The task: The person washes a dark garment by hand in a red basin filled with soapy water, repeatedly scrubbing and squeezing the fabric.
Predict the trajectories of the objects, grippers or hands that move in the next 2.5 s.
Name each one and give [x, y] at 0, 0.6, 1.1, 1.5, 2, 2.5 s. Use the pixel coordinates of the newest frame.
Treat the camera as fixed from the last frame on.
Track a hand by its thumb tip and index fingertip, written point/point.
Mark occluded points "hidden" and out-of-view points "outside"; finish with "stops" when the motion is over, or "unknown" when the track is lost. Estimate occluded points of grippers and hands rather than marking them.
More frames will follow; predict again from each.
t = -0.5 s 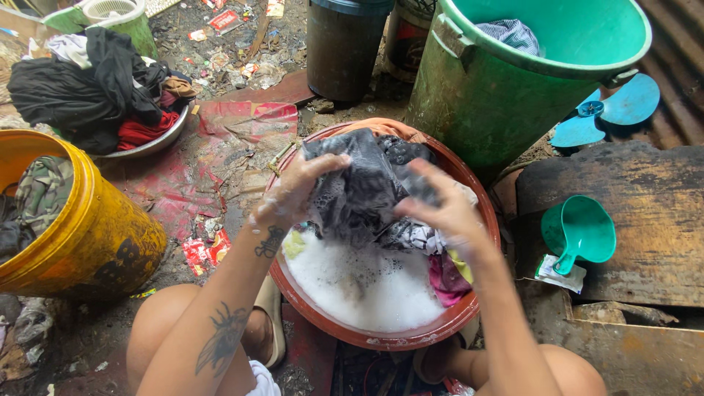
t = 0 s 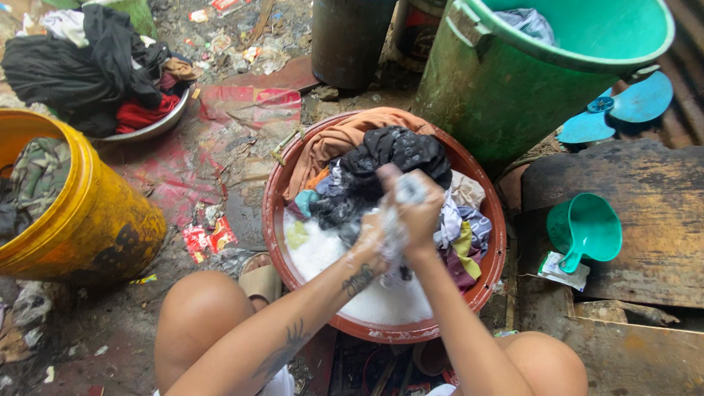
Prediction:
dark gray wet garment: [385, 215] [397, 234] [392, 180] [369, 215] [400, 229] [421, 224]
left hand: [400, 202]/[407, 214] [399, 202]/[411, 217] [395, 179]/[405, 164] [393, 185]/[401, 200] [416, 215]/[417, 222] [396, 188]/[385, 205]
right hand: [386, 174]/[393, 193] [395, 176]/[396, 200] [425, 198]/[412, 194] [403, 167]/[399, 191] [462, 145]/[473, 176] [439, 187]/[454, 172]

